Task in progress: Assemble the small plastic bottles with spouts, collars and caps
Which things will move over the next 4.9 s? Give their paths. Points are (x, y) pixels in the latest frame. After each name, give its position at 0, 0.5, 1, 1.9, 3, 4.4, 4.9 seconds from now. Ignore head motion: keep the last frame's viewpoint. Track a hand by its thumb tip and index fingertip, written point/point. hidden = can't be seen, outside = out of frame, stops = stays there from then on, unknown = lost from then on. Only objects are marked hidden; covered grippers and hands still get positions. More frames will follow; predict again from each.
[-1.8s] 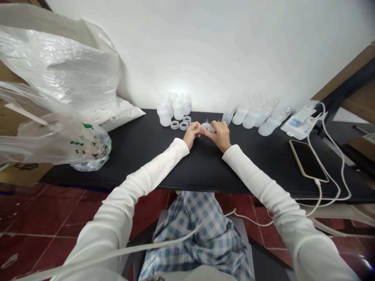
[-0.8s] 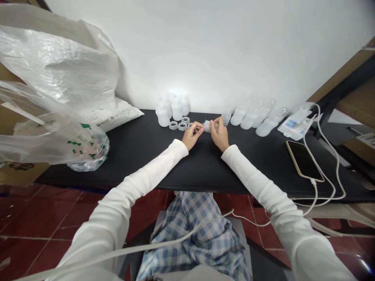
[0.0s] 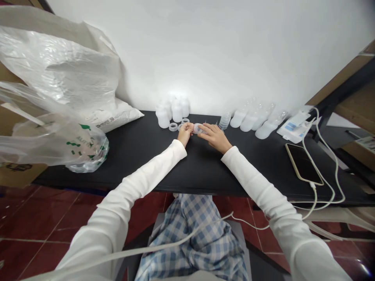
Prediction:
clear plastic cap: (203, 130) (204, 133) (211, 121) (226, 117) stops
clear pointed spout: hidden hidden (195, 133) (198, 135) (200, 130) (208, 133) (210, 134)
left hand: (195, 123)/(193, 128) (201, 125)/(196, 129) (191, 123)/(189, 128) (193, 123)/(191, 128) (199, 127)/(198, 125) (202, 130)/(194, 127) (199, 135)/(199, 132)
right hand: (205, 134)/(197, 136) (202, 131)/(204, 129) (212, 126)/(210, 122) (229, 111)/(231, 100) (202, 134)/(200, 129) (209, 134)/(207, 132) (209, 135)/(208, 131)

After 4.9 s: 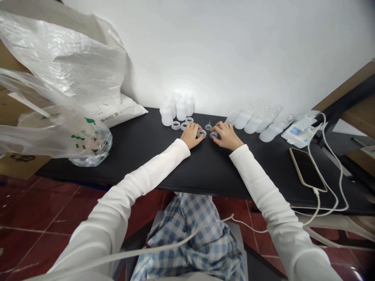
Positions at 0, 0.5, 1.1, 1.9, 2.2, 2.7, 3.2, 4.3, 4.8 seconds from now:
white plastic collar ring: (202, 133) (197, 127) (196, 124) stops
translucent plastic bottle: (270, 133) (270, 133) (270, 132) (221, 136) (209, 130) (201, 131) (201, 133) (200, 129) (196, 126)
clear plastic cap: (288, 119) (288, 119) (289, 120) (239, 127) (234, 123) (224, 134) (222, 136) (223, 130) (220, 127)
white plastic collar ring: (281, 126) (281, 126) (260, 128) (231, 130) (225, 125) (216, 134) (215, 135) (215, 129) (211, 126)
left hand: (203, 135)/(202, 132) (200, 132)/(202, 130) (193, 131)/(199, 127) (214, 148)/(216, 127) (210, 139)/(206, 123) (198, 122)/(198, 126) (201, 122)/(199, 128) unknown
right hand: (213, 136)/(211, 131) (252, 115)/(257, 104) (274, 118)/(281, 111) (228, 130)/(237, 118) (233, 123)/(233, 116) (223, 124)/(222, 133) (220, 130)/(219, 135) (219, 128)/(217, 125) (211, 132)/(214, 122)

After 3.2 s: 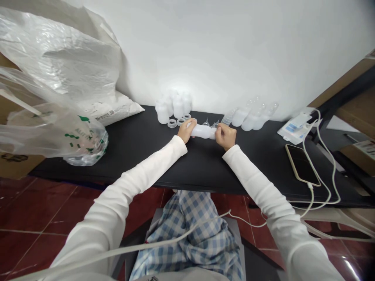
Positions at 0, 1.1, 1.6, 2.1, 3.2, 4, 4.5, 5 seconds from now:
translucent plastic bottle: (199, 130) (197, 127) (193, 123) (192, 122) (189, 122) (173, 116) (161, 117) (159, 115)
clear plastic cap: (220, 133) (220, 127) (217, 125) (215, 124) (214, 125) (220, 122) (217, 126) (213, 129)
white plastic collar ring: (212, 133) (212, 127) (208, 123) (207, 123) (206, 123) (213, 119) (209, 123) (206, 126)
right hand: (217, 128)/(217, 133) (217, 125)/(215, 123) (209, 129)/(211, 120) (214, 127)/(207, 125) (207, 130)/(210, 120) (211, 126)/(217, 117) (208, 128)/(213, 123) (206, 130)/(210, 125)

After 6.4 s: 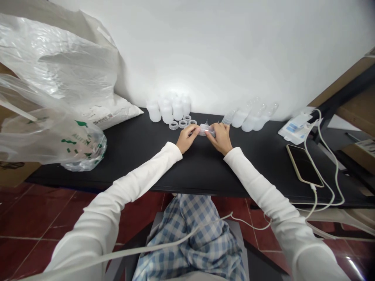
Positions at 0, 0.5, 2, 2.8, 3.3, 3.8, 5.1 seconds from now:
clear plastic cap: (210, 131) (205, 131) (202, 130) (251, 115) (235, 122) (230, 125) (229, 127)
white plastic collar ring: (203, 130) (198, 129) (189, 131) (190, 132) (190, 132) (190, 132) (204, 132)
clear pointed spout: hidden hidden (192, 132) (194, 131) (195, 132) (195, 133) (207, 133)
left hand: (200, 128)/(199, 133) (197, 126)/(192, 135) (189, 121)/(188, 130) (187, 124)/(186, 131) (188, 124)/(187, 131) (187, 125)/(187, 131) (204, 136)/(203, 126)
right hand: (204, 131)/(207, 131) (199, 135)/(202, 128) (208, 135)/(196, 133) (244, 113)/(255, 108) (231, 123)/(237, 119) (229, 122)/(231, 122) (206, 136)/(206, 132)

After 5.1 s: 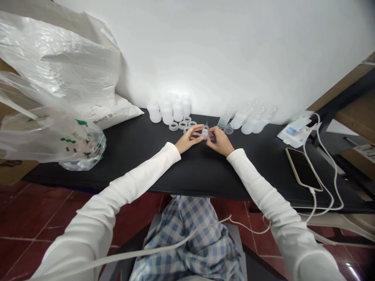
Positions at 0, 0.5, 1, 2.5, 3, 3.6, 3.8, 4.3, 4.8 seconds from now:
white plastic collar ring: (204, 133) (201, 134) (200, 134) (200, 133) (199, 136) (197, 136) (189, 131) (188, 132) (182, 136)
clear pointed spout: (207, 134) (205, 134) (204, 134) (203, 133) (202, 136) (200, 136) (201, 136) (220, 135) (218, 138)
left hand: (204, 138)/(204, 128) (201, 132)/(200, 132) (194, 134)/(196, 133) (202, 138)/(200, 128) (200, 130)/(198, 134) (198, 124)/(198, 138) (189, 120)/(191, 134) (192, 137)/(185, 128) (184, 141)/(180, 134)
right hand: (206, 138)/(206, 134) (205, 138)/(204, 137) (206, 136)/(205, 137) (202, 135)/(202, 130) (201, 135)/(203, 136) (201, 138)/(198, 139) (204, 138)/(198, 139) (217, 137)/(218, 134) (216, 136)/(219, 132)

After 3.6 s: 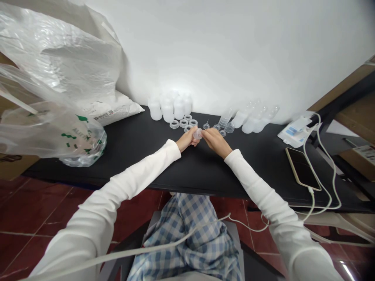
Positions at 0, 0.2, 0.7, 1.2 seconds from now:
white plastic collar ring: (197, 134) (190, 129) (188, 130) (183, 134)
clear pointed spout: (200, 134) (201, 135) (221, 134) (219, 137)
left hand: (199, 122)/(199, 136) (190, 118)/(192, 132) (192, 135)/(186, 126) (184, 139)/(180, 132)
right hand: (202, 136)/(198, 137) (205, 136)/(198, 137) (218, 135)/(219, 133) (217, 134)/(220, 131)

